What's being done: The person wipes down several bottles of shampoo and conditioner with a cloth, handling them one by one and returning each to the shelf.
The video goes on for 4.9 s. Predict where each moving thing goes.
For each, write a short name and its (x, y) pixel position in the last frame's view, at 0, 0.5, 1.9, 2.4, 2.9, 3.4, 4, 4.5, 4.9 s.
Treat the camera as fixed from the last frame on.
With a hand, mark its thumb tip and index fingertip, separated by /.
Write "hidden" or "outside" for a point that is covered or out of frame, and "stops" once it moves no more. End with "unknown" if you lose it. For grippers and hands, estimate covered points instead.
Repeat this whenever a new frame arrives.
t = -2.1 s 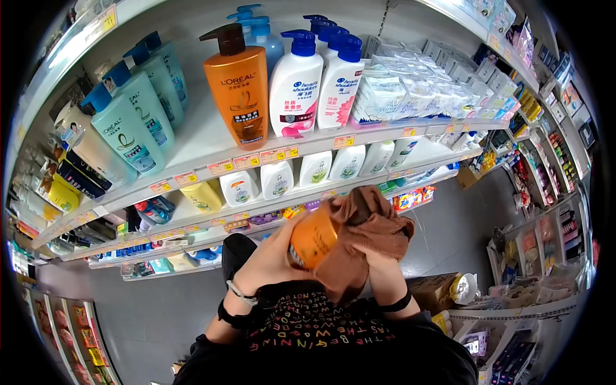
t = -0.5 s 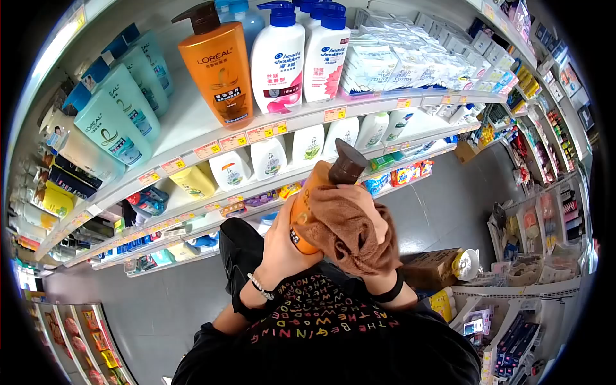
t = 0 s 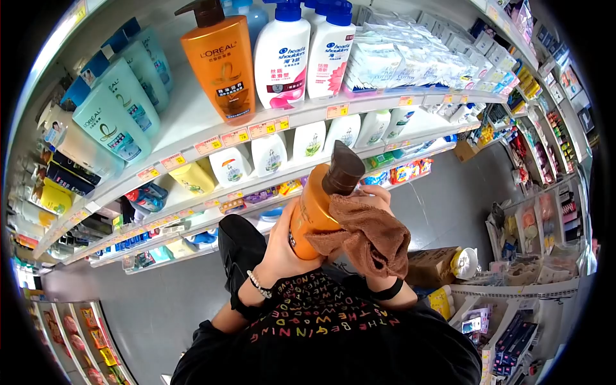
brown cloth: (368, 234) (384, 242) (427, 204) (374, 179) (316, 228) (360, 220) (380, 212) (384, 207) (377, 201)
orange L'Oreal pump bottle: (320, 207) (302, 209) (331, 226) (334, 251) (315, 191) (225, 194) (129, 84) (157, 66) (178, 60)
left hand: (330, 250)/(305, 193) (314, 258)/(287, 198) (325, 273)/(319, 209) (322, 280)/(320, 221) (321, 258)/(319, 221) (249, 241)/(241, 193) (159, 77)/(111, 79) (177, 59)/(136, 60) (188, 63)/(169, 53)
right hand: (335, 229)/(342, 204) (367, 246)/(370, 245) (489, 195)/(475, 182) (382, 170)/(378, 159) (316, 233)/(328, 200) (387, 196)/(389, 188) (395, 196)/(398, 190) (397, 194)/(398, 188) (391, 188)/(392, 183)

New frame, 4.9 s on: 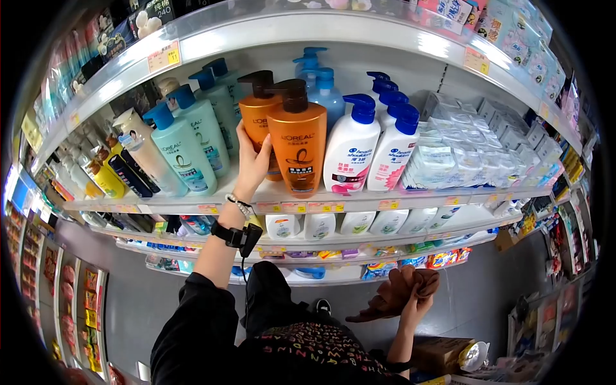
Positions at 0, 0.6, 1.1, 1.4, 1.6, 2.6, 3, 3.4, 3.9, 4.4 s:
brown cloth: (400, 292) (382, 283) (379, 282) (387, 284) (392, 283) (411, 285) (407, 281) (405, 277) (401, 274) (396, 277)
orange L'Oreal pump bottle: (260, 123) (270, 117) (276, 104) (280, 99) stops
light blue pump bottle: (307, 71) (307, 71) (307, 71) (307, 71) (307, 71) (307, 71) (311, 78) (308, 78) (259, 94) (255, 99)
left hand: (268, 132)/(253, 115) (263, 124)/(275, 124) (268, 117)/(282, 116) (234, 84)/(254, 83) (234, 58)/(255, 60) (287, 51)/(278, 50) (290, 53)/(281, 48) (285, 56)/(275, 49) (268, 60)/(261, 52) (307, 65)/(307, 52)
right hand: (417, 282)/(419, 278) (396, 273)/(399, 269) (392, 269)/(393, 268) (402, 273)/(401, 274) (405, 275)/(405, 276) (422, 278)/(425, 271) (416, 276)/(420, 269) (414, 272)/(418, 265) (412, 265)/(414, 261) (405, 270)/(407, 265)

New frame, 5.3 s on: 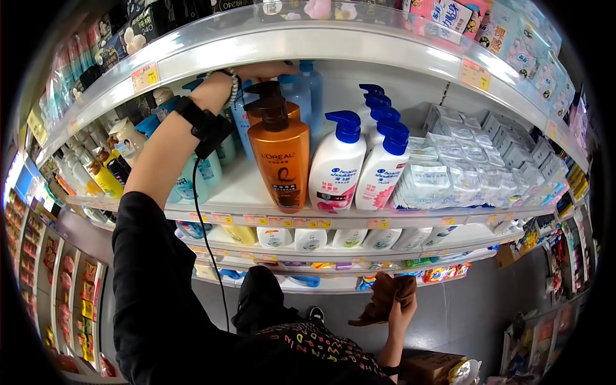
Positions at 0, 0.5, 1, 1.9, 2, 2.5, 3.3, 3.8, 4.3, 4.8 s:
brown cloth: (387, 296) (386, 298) (390, 306) (392, 307) (390, 305) (384, 309) (379, 306) (378, 306) (379, 304) (376, 297)
light blue pump bottle: (295, 99) (261, 95) (273, 94) (282, 96) (282, 96) (282, 97) (286, 96) (277, 94) (251, 124) (239, 136)
left hand: (296, 70)/(287, 61) (269, 69)/(258, 64) (276, 72)/(269, 62) (283, 78)/(281, 69) (276, 77)/(277, 72) (269, 83)/(275, 74) (270, 90)/(276, 69) (266, 94)/(267, 85) (258, 92)/(250, 89) (238, 88)/(230, 79)
right hand: (396, 292)/(403, 282) (396, 293)/(403, 282) (399, 301)/(405, 292) (400, 303)/(406, 293) (400, 301)/(405, 292) (396, 303)/(402, 295) (389, 304)/(395, 293) (387, 300)/(393, 291) (390, 297)/(393, 293) (383, 294)/(391, 281)

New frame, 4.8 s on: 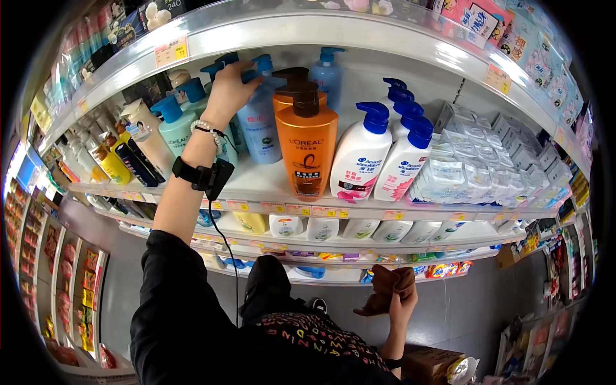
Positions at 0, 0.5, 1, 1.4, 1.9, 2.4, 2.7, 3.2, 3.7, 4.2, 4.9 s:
brown cloth: (388, 289) (387, 291) (384, 285) (380, 285) (376, 284) (380, 283) (395, 271) (280, 261) (277, 277) (231, 233) (246, 209)
orange L'Oreal pump bottle: (291, 99) (291, 99) (296, 101) (302, 102) (316, 101) (296, 140) stops
light blue pump bottle: (326, 80) (326, 80) (326, 80) (326, 80) (326, 80) (326, 80) (326, 80) (326, 80) (326, 80) (326, 80) (293, 81)
left hand: (263, 73)/(253, 64) (269, 85)/(277, 75) (281, 127)/(283, 116) (289, 133)/(284, 116) (289, 136)/(285, 123) (249, 141)/(269, 131) (210, 182)/(256, 162) (271, 266)/(296, 255) (294, 299)/(298, 257) (236, 246)/(241, 233) (238, 211)/(235, 196)
right hand: (395, 286)/(403, 273) (395, 287)/(402, 274) (393, 284)/(398, 271) (390, 282)/(394, 269) (384, 281)/(389, 268) (387, 282)/(392, 271) (414, 264)/(431, 254) (289, 255)/(292, 242) (263, 284)/(269, 257) (208, 188)/(213, 156) (248, 57)/(259, 51)

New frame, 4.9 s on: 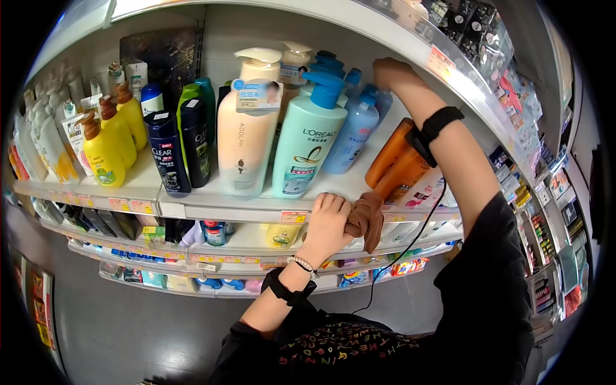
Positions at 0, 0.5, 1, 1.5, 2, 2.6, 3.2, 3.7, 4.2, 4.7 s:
brown cloth: (366, 218) (362, 219) (361, 223) (360, 223) (361, 226) (361, 226) (360, 225) (361, 224) (359, 228) (371, 238)
light blue pump bottle: (381, 104) (384, 93) (385, 94) (387, 94) (389, 95) (372, 82) (353, 69) (357, 93) stops
left hand: (348, 222)/(349, 206) (347, 224)/(347, 207) (347, 227)/(345, 206) (347, 229)/(346, 206) (345, 234)/(345, 208) (348, 232)/(345, 210) (346, 226)/(344, 208) (347, 224)/(347, 207) (346, 222)/(346, 209) (367, 234)/(365, 209)
right hand: (382, 74)/(382, 71) (380, 49)/(381, 44) (384, 56)/(383, 50) (392, 57)/(391, 52) (385, 76)/(381, 72) (372, 74)/(369, 74) (356, 58)/(353, 57) (365, 41)/(364, 37) (361, 52)/(361, 45) (386, 271)/(396, 225)

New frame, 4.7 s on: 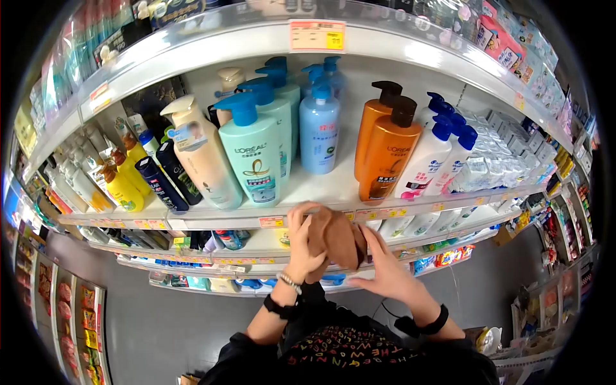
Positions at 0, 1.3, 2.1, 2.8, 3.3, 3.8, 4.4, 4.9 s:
brown cloth: (334, 241) (444, 292) (522, 279) (451, 281) (462, 289) (458, 293) (458, 295) (475, 271)
mint green L'Oreal pump bottle: (252, 154) (251, 151) (355, 232) (417, 274) (426, 297) (409, 300) (419, 283) (403, 294)
left hand: (330, 237)/(324, 211) (282, 172)/(236, 163) (394, 278)/(369, 236) (402, 299)/(399, 262) (403, 336)/(424, 288) (393, 321)/(404, 302) (412, 309)/(407, 277) (387, 299)/(409, 310)
right hand: (351, 276)/(361, 226) (456, 290)/(463, 274) (508, 293)/(515, 243) (453, 277)/(455, 241) (452, 281)/(451, 259) (461, 268)/(440, 261) (462, 269)/(456, 236) (484, 269)/(481, 245)

